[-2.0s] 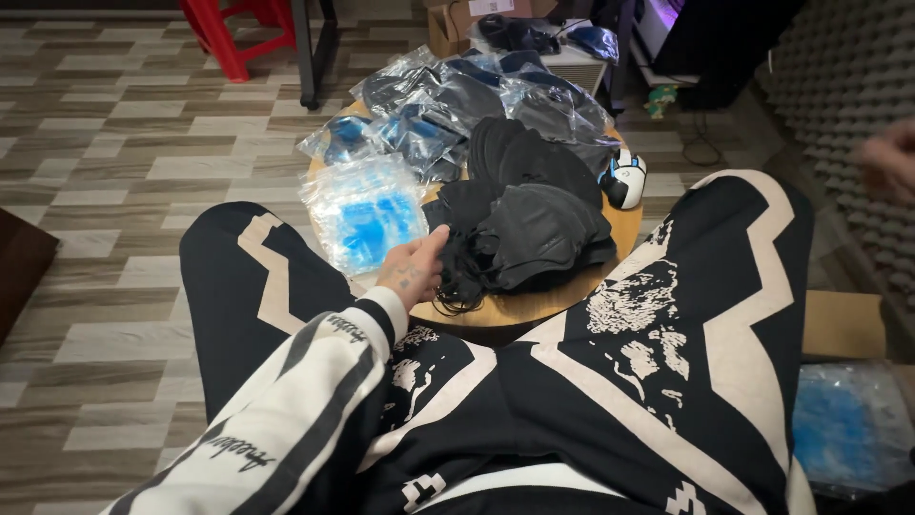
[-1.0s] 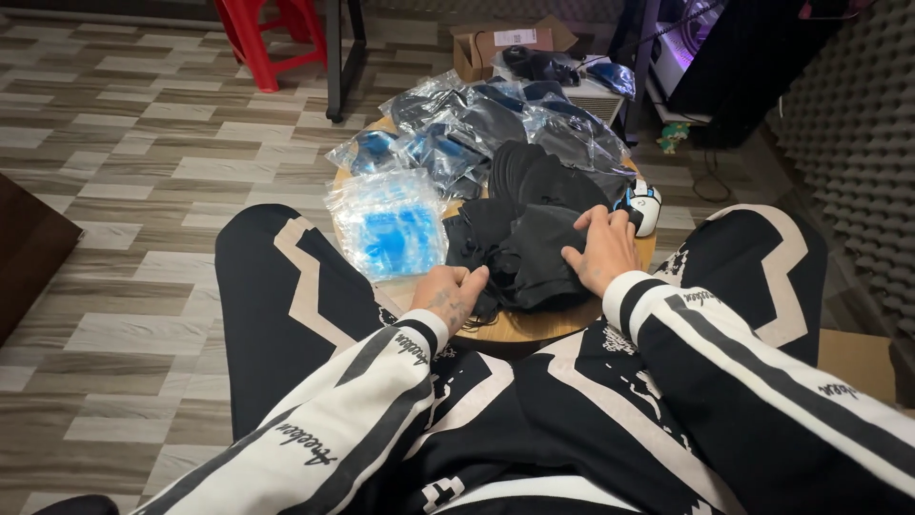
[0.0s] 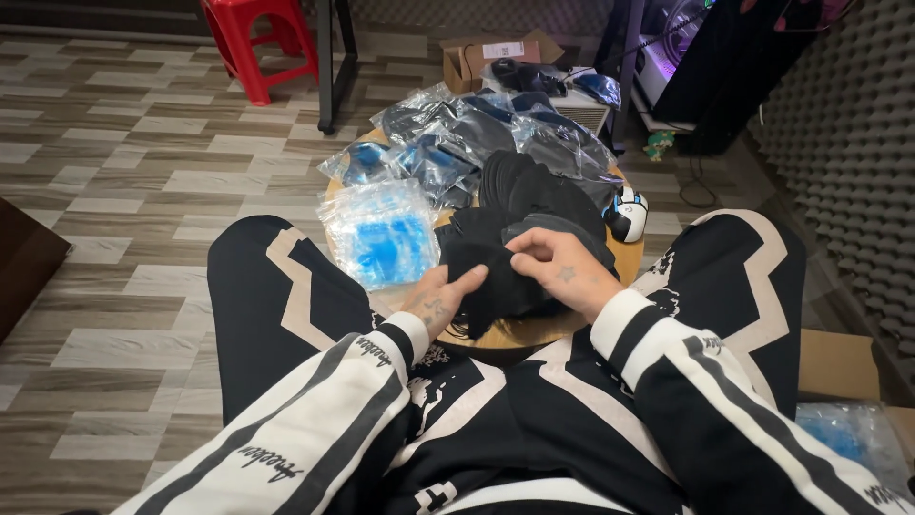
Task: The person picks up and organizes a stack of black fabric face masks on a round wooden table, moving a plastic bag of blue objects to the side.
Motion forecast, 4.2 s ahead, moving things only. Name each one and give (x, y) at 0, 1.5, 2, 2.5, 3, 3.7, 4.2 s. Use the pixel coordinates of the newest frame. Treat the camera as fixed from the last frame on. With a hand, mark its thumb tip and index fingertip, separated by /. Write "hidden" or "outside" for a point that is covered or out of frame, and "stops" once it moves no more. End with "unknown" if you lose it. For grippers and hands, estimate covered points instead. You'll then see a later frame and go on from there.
small stack of black fabric masks: (483, 280) (465, 275) (458, 268) (474, 271) (476, 274) (476, 273) (464, 279)
black fabric face mask: (555, 240) (544, 253) (524, 258) (479, 265) hidden hidden hidden
left hand: (489, 262)/(478, 274) (457, 243)/(439, 263) (449, 232)/(437, 250) (464, 231)/(462, 252) (453, 221)/(446, 247) (432, 210)/(467, 216) (440, 254)/(432, 271)
right hand: (517, 258)/(508, 247) (580, 236)/(580, 227) (558, 226)/(555, 217) (504, 250)/(508, 241) (504, 244)/(503, 248) (506, 243)/(496, 252) (545, 256)/(550, 243)

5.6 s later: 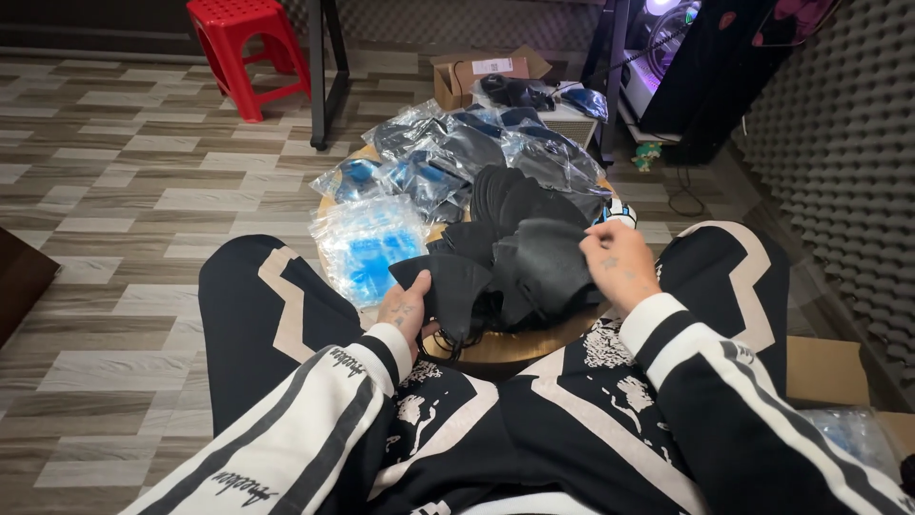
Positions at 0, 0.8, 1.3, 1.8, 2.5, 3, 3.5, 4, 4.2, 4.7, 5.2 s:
small stack of black fabric masks: (452, 289) (462, 301) (470, 297) (468, 296) (462, 295) (465, 294) (458, 293) (453, 294) (461, 302) (463, 299) (467, 294)
black fabric face mask: (550, 260) (473, 292) hidden hidden hidden hidden hidden hidden hidden hidden hidden
black fabric face mask: hidden hidden (537, 258) (537, 258) (537, 258) (537, 258) (532, 266) (489, 306) (466, 300) (467, 294) hidden
left hand: (430, 266)/(422, 282) (430, 239)/(445, 269) (435, 242)/(456, 254) (424, 237)/(459, 240) (443, 265)/(432, 280) (449, 262)/(434, 276) (443, 261)/(430, 274) (439, 263)/(432, 274) (451, 268)/(446, 273) (429, 230)/(443, 259) (420, 240)/(449, 237)
right hand: (586, 243)/(583, 240) (503, 274)/(506, 268) (502, 267)/(495, 275) (499, 268)/(489, 279) (533, 278)/(542, 258) (545, 279)/(561, 253) (563, 245)/(560, 239) (509, 272)/(496, 265) (487, 267)/(483, 258) (494, 264)/(494, 256) (499, 267)/(491, 276)

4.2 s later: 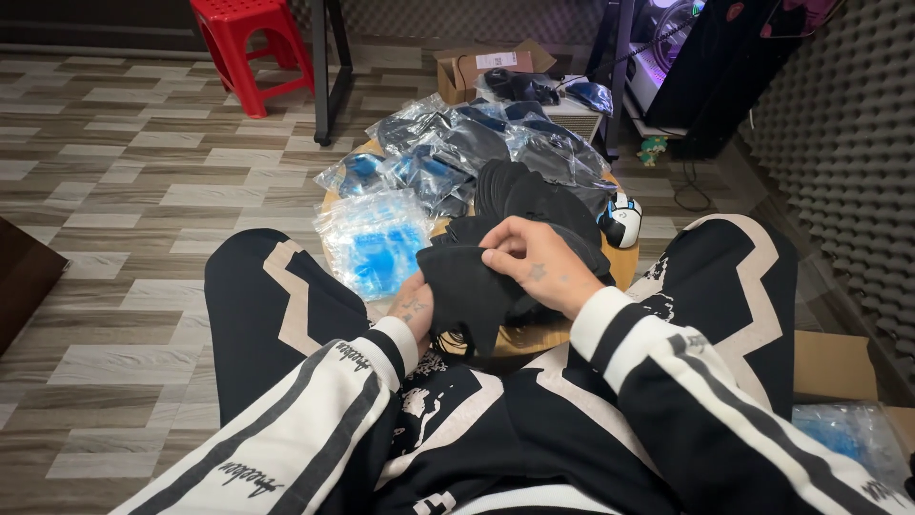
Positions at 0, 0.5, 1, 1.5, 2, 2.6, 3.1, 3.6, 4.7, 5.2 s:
black fabric face mask: hidden hidden (538, 251) (538, 251) (538, 251) (538, 251) (534, 254) (518, 278) hidden hidden
left hand: (453, 260)/(448, 265) (432, 221)/(445, 251) (422, 231)/(451, 228) (446, 239)/(462, 247) (441, 262)/(431, 274) (444, 264)/(429, 276) (443, 263)/(431, 273) (440, 255)/(434, 268) (445, 243)/(453, 262) (428, 233)/(457, 228)
right hand: (490, 259)/(486, 250) (497, 256)/(497, 248) (502, 259)/(493, 268) (495, 260)/(491, 268) (524, 282)/(526, 276) (536, 273)/(538, 254) (568, 237)/(569, 229) (544, 249)/(539, 247) (497, 261)/(495, 268) (492, 255)/(489, 271)

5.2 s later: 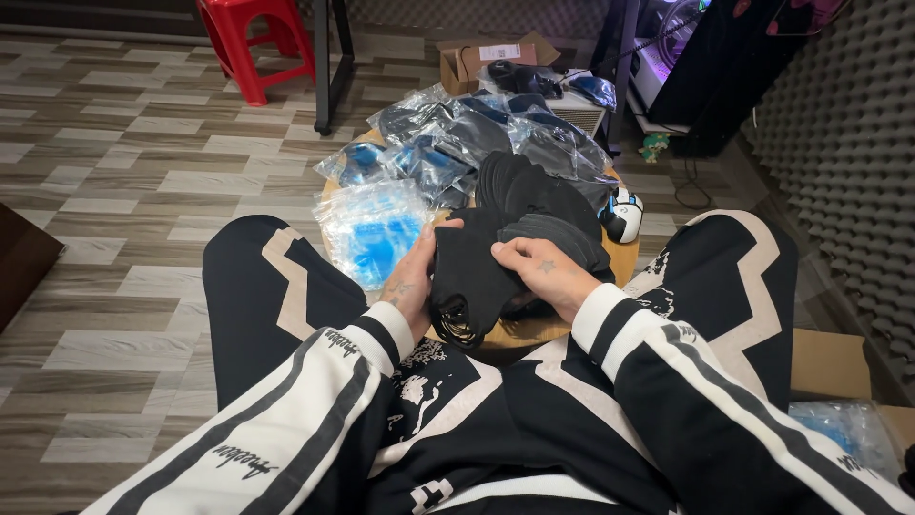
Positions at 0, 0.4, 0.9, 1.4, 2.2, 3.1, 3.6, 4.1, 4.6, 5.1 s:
small stack of black fabric masks: (469, 278) (469, 277) (474, 284) (460, 271) (463, 274) (450, 270) (463, 286) (470, 282) (476, 278) (482, 278)
black fabric face mask: (552, 236) (552, 236) (552, 236) (552, 236) (552, 236) (545, 239) (473, 272) (479, 270) hidden hidden
left hand: (429, 222)/(458, 218) (427, 218)/(460, 218) (451, 251)/(450, 263) (430, 247)/(420, 258) (436, 247)/(422, 260) (424, 243)/(413, 254) (451, 248)/(446, 250) (433, 213)/(462, 241) (429, 216)/(462, 213) (472, 234)/(458, 254)
right hand: (493, 247)/(489, 262) (495, 246)/(486, 258) (499, 254)/(497, 254) (531, 282)/(531, 267) (532, 279)/(553, 243) (576, 204)/(562, 195) (499, 244)/(501, 239) (504, 242)/(506, 238) (507, 241)/(500, 259) (499, 242)/(499, 256)

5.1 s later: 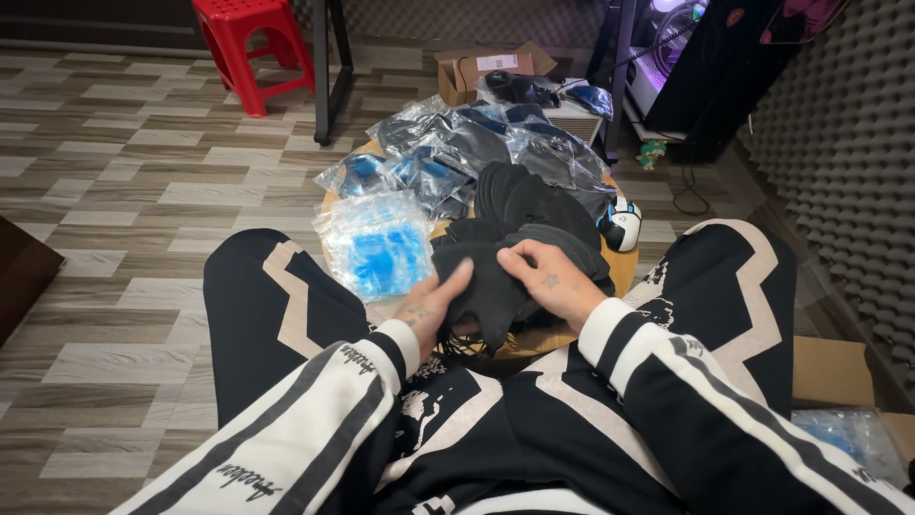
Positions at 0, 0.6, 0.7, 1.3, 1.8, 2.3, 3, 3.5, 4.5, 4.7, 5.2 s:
small stack of black fabric masks: (485, 289) (473, 286) (474, 287) (472, 288) (456, 279) (467, 293) (475, 293) (473, 291) (462, 289) stops
black fabric face mask: (553, 243) (553, 243) (553, 243) (538, 263) (553, 252) (478, 283) hidden hidden hidden hidden hidden
black fabric face mask: hidden hidden hidden hidden hidden hidden (544, 249) (544, 249) (544, 249) (544, 249) (532, 268)
left hand: (474, 247)/(460, 265) (458, 261)/(441, 273) (458, 261)/(441, 273) (455, 266)/(440, 275) (438, 258)/(430, 269) (454, 257)/(450, 264) (447, 250)/(454, 268) (427, 233)/(460, 232) (437, 259)/(430, 276) stops
right hand: (502, 253)/(501, 267) (547, 277)/(565, 249) (547, 282)/(567, 252) (571, 255)/(575, 246) (586, 223)/(581, 218) (506, 257)/(508, 246) (501, 259)/(500, 264) (498, 257)/(491, 276) (540, 289)/(543, 275) (541, 296)/(543, 276) (559, 255)/(558, 239)

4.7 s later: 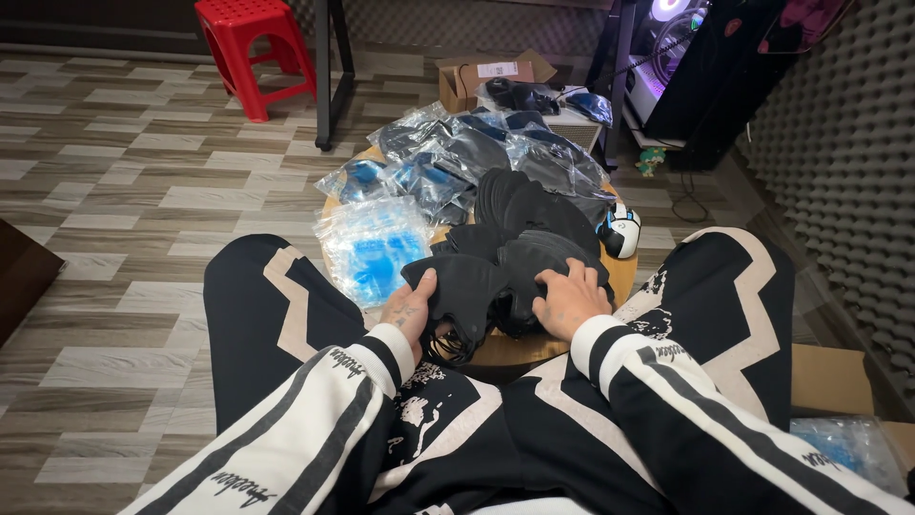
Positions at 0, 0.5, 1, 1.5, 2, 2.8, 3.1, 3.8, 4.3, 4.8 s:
black fabric face mask: (535, 260) (531, 272) (514, 281) (470, 291) (478, 294) hidden hidden hidden hidden hidden
left hand: (436, 263)/(429, 278) (439, 261)/(426, 276) (430, 255)/(420, 268) (452, 261)/(449, 268) (445, 248)/(446, 271) (432, 239)/(463, 240) (446, 245)/(457, 261) (447, 261)/(427, 272) stops
right hand: (540, 299)/(542, 280) (558, 258)/(557, 242) (542, 254)/(536, 247) (500, 266)/(499, 254) (502, 270)/(507, 261) (507, 266)/(498, 282) (507, 267)/(502, 284) (533, 287)/(534, 281) (541, 288)/(543, 274) (566, 255)/(565, 246)

